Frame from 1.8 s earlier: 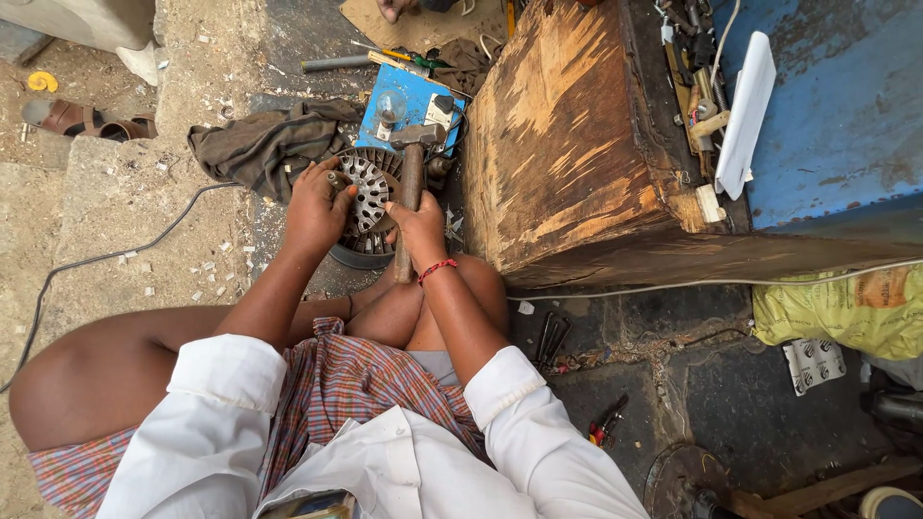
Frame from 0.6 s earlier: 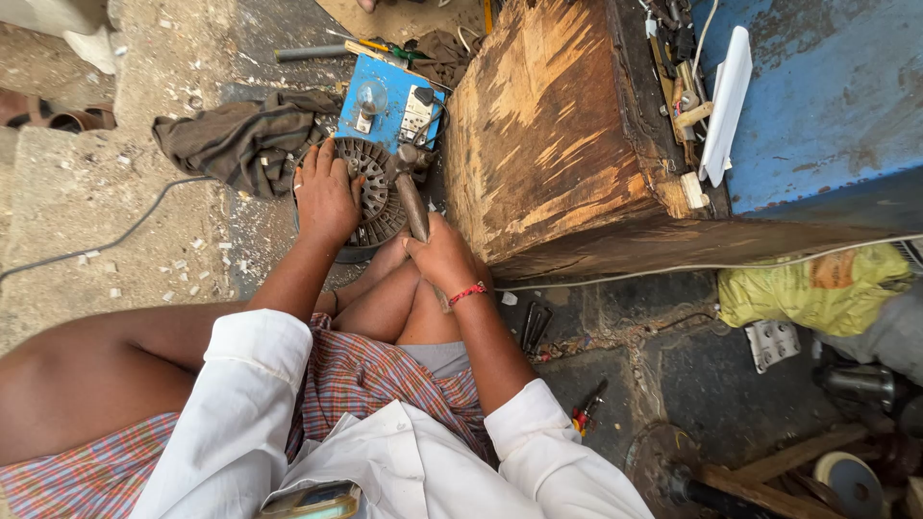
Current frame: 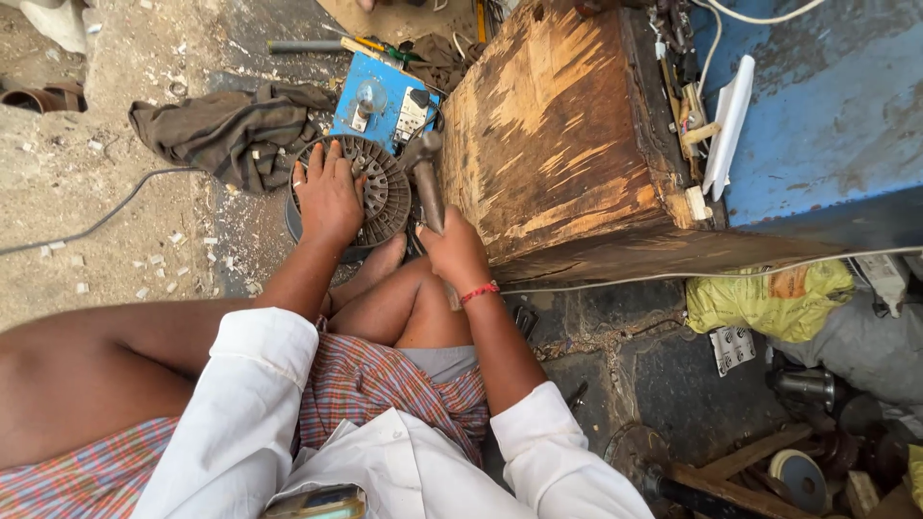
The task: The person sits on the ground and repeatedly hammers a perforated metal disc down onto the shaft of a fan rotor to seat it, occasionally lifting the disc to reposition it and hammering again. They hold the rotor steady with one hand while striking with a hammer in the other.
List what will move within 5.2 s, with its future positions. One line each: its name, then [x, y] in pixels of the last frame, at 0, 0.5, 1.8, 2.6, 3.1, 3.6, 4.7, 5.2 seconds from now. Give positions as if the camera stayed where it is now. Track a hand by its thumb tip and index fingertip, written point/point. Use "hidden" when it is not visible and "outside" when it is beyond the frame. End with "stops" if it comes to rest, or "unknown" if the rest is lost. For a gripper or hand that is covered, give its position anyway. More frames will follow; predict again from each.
hammer with wooden handle: [428, 190] [448, 178] [416, 196] [428, 191] [422, 208] [439, 239] [411, 269] [461, 273]
perforated metal disc with shaft: [362, 185] [360, 185] [361, 185] [361, 187] [359, 185] [337, 193] [321, 243] [317, 249]
left hand: [363, 173]/[346, 157] [359, 175]/[345, 164] [360, 174]/[340, 151] [359, 176]/[337, 143] [363, 171]/[341, 161] [316, 167]/[312, 164] [278, 222]/[300, 218] [274, 220]/[297, 210]
right hand: [422, 229]/[435, 220] [437, 225]/[449, 218] [415, 229]/[429, 219] [419, 228]/[429, 226] [409, 238]/[413, 234] [425, 277]/[427, 259] [409, 313]/[409, 282] [424, 307]/[435, 279]

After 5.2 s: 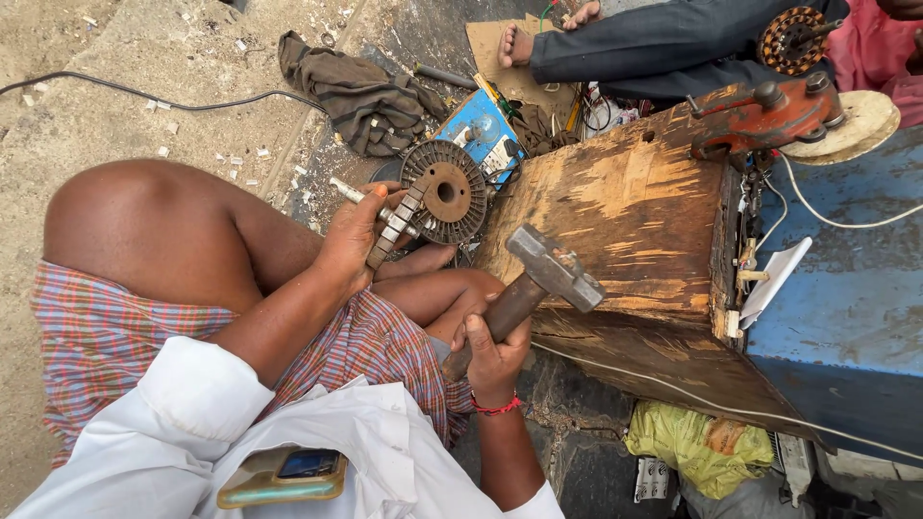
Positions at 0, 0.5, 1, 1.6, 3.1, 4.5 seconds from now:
hammer with wooden handle: [516, 303] [476, 282] [440, 276] [476, 302] [430, 295] [459, 286]
perforated metal disc with shaft: [395, 226] [400, 236] stops
left hand: [378, 186]/[394, 187] [387, 202]/[411, 213] [390, 212]/[417, 222] [381, 221]/[413, 226] [394, 215]/[419, 225] [390, 209]/[416, 216]
right hand: [474, 316]/[489, 297] [440, 305]/[455, 284] [419, 309]/[431, 286] [437, 313]/[453, 291] [412, 327]/[431, 298] [423, 311]/[442, 280]

